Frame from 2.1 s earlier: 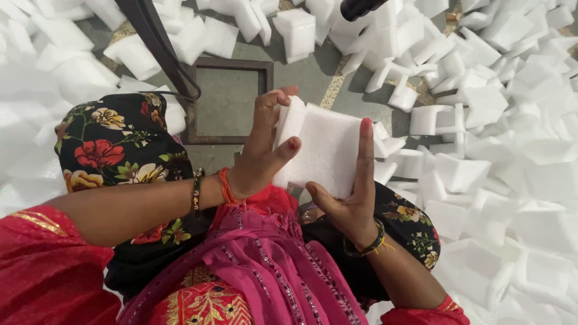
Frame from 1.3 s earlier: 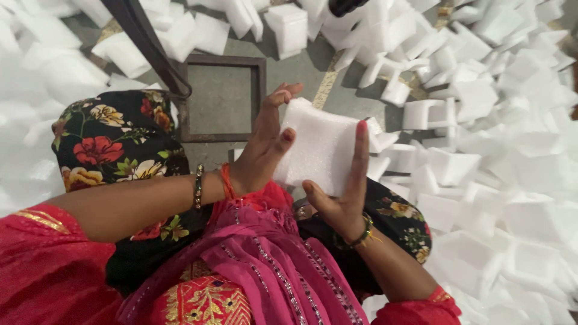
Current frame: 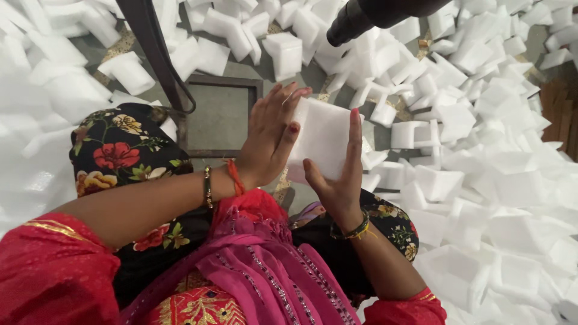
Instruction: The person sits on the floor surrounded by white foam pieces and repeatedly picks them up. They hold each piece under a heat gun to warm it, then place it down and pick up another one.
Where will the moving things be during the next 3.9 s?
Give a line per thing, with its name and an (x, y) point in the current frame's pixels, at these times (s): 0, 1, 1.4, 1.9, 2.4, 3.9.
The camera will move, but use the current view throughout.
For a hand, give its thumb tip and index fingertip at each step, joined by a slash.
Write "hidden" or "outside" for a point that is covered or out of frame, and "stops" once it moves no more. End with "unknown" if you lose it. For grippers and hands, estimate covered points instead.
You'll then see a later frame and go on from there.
white foam corner block: (321, 140) (314, 135) (319, 91) (345, 69) (323, 127) (317, 174)
left hand: (299, 123)/(304, 85) (293, 131)/(293, 85) (280, 56)/(321, 61) (316, 34)/(336, 41) (290, 132)/(296, 92) (274, 245)/(304, 157)
right hand: (309, 162)/(357, 113) (301, 173)/(356, 129) (319, 106)/(359, 73) (331, 82)/(385, 42) (305, 162)/(365, 140) (302, 209)/(308, 182)

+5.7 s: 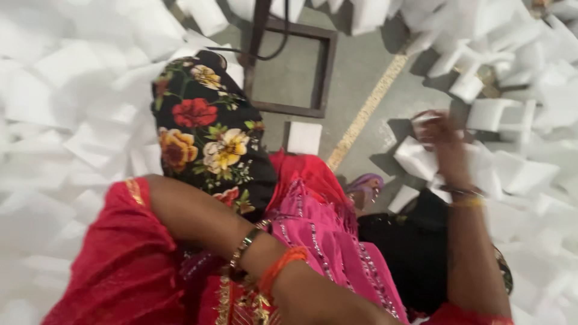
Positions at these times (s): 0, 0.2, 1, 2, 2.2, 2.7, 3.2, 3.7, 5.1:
flat white foam square: (304, 138) (304, 138) (321, 136) (323, 187) (331, 174) hidden hidden hidden hidden
L-shaped white foam piece: hidden hidden hidden outside (173, 63) (413, 160) (391, 88) (386, 125) (422, 99)
left hand: outside outside/(380, 324) (103, 73)/(95, 60) outside (135, 75)/(138, 38) (394, 164)/(412, 136) (366, 78)/(384, 74) (376, 101)/(395, 110) (403, 123)/(423, 65)
right hand: (432, 145)/(428, 132) (312, 150)/(309, 134) (359, 140)/(358, 126) (401, 181)/(410, 162) (410, 152)/(426, 131) (444, 145)/(465, 117) (422, 173)/(435, 157) (398, 174)/(485, 136) (404, 157)/(503, 119)

